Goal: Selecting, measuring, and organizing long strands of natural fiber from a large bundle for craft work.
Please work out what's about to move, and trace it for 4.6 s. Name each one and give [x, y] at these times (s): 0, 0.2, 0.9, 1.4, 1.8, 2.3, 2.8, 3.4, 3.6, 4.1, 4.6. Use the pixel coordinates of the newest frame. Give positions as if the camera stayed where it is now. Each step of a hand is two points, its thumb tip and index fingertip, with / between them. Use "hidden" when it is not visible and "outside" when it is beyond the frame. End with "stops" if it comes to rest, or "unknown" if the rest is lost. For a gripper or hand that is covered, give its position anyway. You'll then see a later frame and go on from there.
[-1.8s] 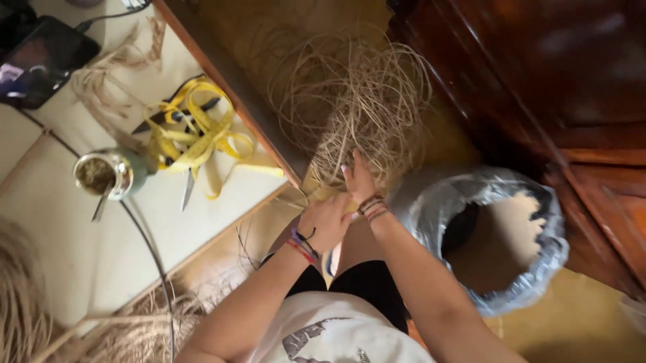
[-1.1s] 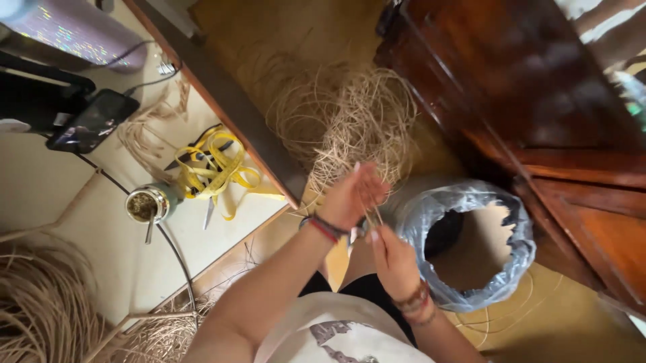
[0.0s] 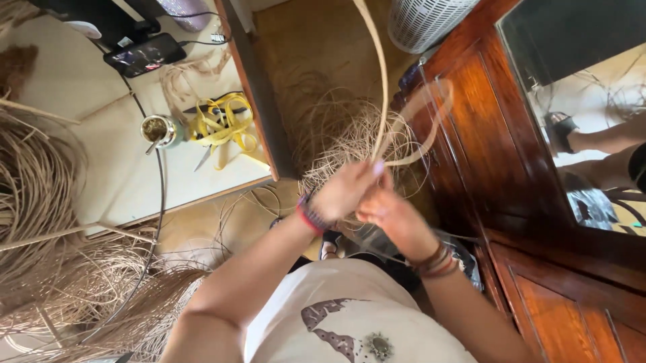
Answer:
long tan fiber strand: [382, 136] [380, 187] [372, 230] [381, 212] [349, 224] [333, 175] [348, 186] [374, 183] [393, 152] [396, 223] [286, 252]
left hand: [386, 165]/[387, 183] [362, 219]/[364, 228] [359, 200]/[362, 194] [345, 235]/[353, 247] [365, 169]/[391, 169] [343, 187]/[365, 167] [333, 180]/[348, 158] [343, 198]/[349, 166] [389, 181]/[407, 171] [363, 197]/[372, 179] [259, 245]/[289, 212]
right hand: [376, 200]/[366, 199] [410, 155]/[386, 143] [413, 166]/[401, 180] [449, 178]/[428, 164] [349, 245]/[354, 252] [342, 255]/[341, 258] [343, 234]/[341, 246] [349, 219]/[353, 237] [359, 240]/[368, 255] [408, 153]/[390, 172] [301, 242]/[298, 249]

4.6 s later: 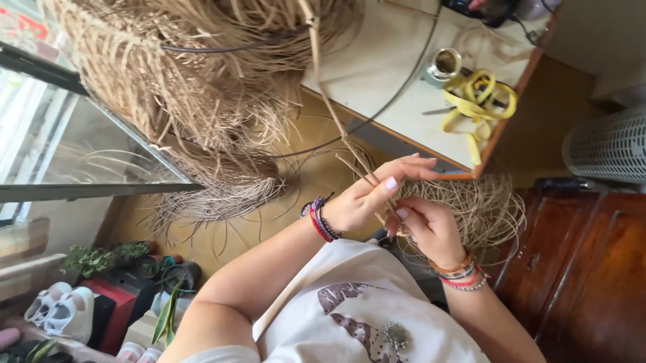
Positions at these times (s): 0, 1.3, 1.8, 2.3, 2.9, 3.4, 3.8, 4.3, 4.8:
long tan fiber strand: [392, 207] [322, 146] [306, 131] [288, 138] [272, 135] [267, 145] [264, 148] [255, 146] [239, 108]
left hand: [397, 181]/[431, 176] [223, 135]/[225, 136] [223, 141]/[228, 138] [242, 157]/[244, 150] [216, 162]/[222, 156] [235, 168]/[244, 161] [265, 160]/[260, 148] [249, 166]/[249, 104] [168, 112]/[179, 118]
right hand: [397, 210]/[389, 214] [378, 164]/[374, 158] [357, 139]/[351, 134] [318, 136]/[314, 138] [299, 131]/[298, 134] [284, 138]/[290, 136] [266, 147]/[266, 147] [261, 149]/[271, 149] [302, 101]/[310, 118]

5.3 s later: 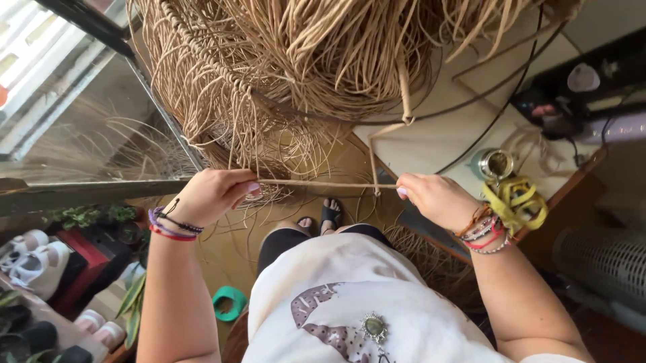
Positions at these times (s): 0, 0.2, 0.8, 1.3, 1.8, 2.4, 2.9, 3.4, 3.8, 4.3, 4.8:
long tan fiber strand: [328, 185] [327, 179] [334, 159] [288, 92] [338, 132] [335, 121] [326, 133] [327, 143] [323, 145] stops
left hand: [252, 184]/[254, 192] [253, 181]/[248, 195] [260, 150]/[258, 132] [324, 135]/[318, 90] [327, 170]/[321, 169] [335, 103]/[326, 89] [316, 161]/[306, 164] [330, 169]/[332, 179] [322, 175]/[324, 187] [309, 167]/[310, 177] [309, 193]/[300, 199]
right hand: [409, 188]/[401, 192] [412, 180]/[399, 179] [378, 146]/[370, 142] [334, 94]/[338, 94] [348, 142]/[338, 132] [340, 129]/[337, 121] [336, 148]/[334, 146] [338, 147]/[328, 142] [337, 146]/[322, 139] [338, 147]/[341, 137] [339, 146]/[335, 148]

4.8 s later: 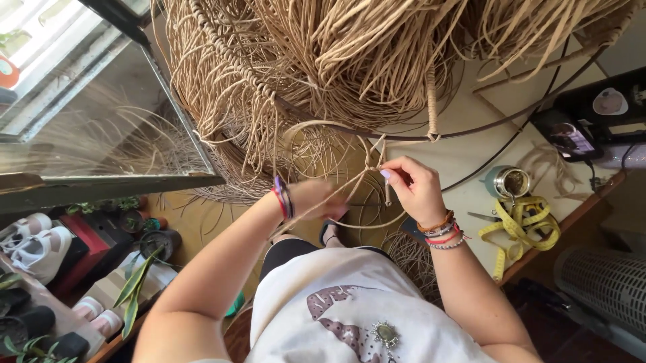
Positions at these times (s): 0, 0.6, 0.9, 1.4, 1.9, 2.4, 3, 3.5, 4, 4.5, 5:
left hand: [344, 211]/[335, 215] [368, 184]/[361, 199] [374, 175]/[366, 187] [372, 190]/[364, 175] [366, 184]/[354, 201] [355, 204]/[341, 207] [350, 206]/[338, 204] [366, 179]/[357, 193] [342, 183]/[345, 160] [310, 97]/[313, 136] [300, 90]/[310, 129]
right hand: [386, 169]/[381, 170] [382, 174]/[377, 174] [381, 172]/[374, 175] [379, 175]/[374, 179] [377, 174]/[373, 182] [379, 173]/[378, 181] [376, 175]/[375, 184] [370, 176]/[371, 186] [369, 181]/[374, 199] [371, 175]/[361, 187] [374, 178]/[362, 190]

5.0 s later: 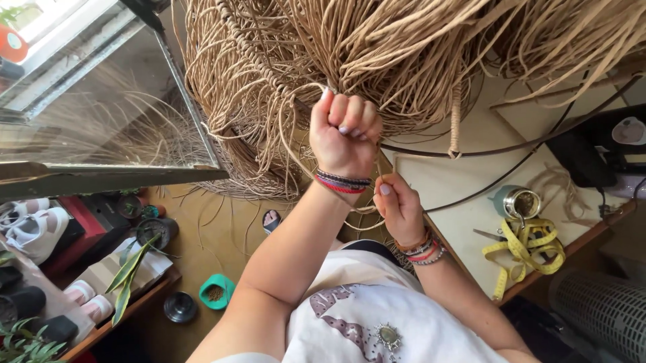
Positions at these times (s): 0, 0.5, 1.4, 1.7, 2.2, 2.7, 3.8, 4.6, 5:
long tan fiber strand: [378, 169] [369, 168] [375, 139] [373, 142] [320, 138] [277, 126] hidden hidden hidden
left hand: [324, 89]/[330, 129] [304, 73]/[312, 111] [374, 139]/[384, 148] [362, 142]/[380, 149] [318, 155]/[328, 149] [273, 155]/[287, 162] [449, 320]/[447, 314] outside outside
right hand: [387, 183]/[374, 194] [380, 190]/[369, 201] [353, 206]/[361, 201] [385, 141]/[379, 135] [317, 122]/[322, 116] [274, 106]/[290, 97] [449, 329]/[456, 318] outside outside

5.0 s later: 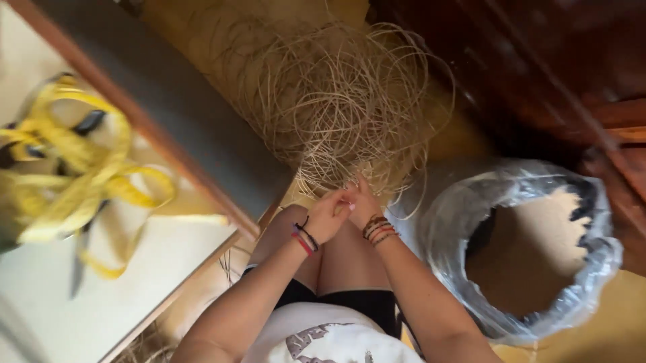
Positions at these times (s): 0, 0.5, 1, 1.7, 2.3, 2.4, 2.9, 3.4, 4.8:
long tan fiber strand: hidden [358, 167] [326, 283] [158, 294] [115, 287] [104, 317] [95, 344] [116, 325] [52, 362]
left hand: [350, 209]/[352, 200] [361, 186]/[367, 198] [321, 194]/[343, 190] [216, 355]/[243, 269] [206, 344]/[209, 347] [174, 361]/[176, 331] outside [139, 357]/[179, 356] outside/[174, 355]
right hand: [342, 207]/[346, 181] [363, 177]/[358, 169] [333, 346]/[321, 339] outside [142, 349]/outside outside [104, 326]/[98, 353] [163, 344]/[166, 348] outside

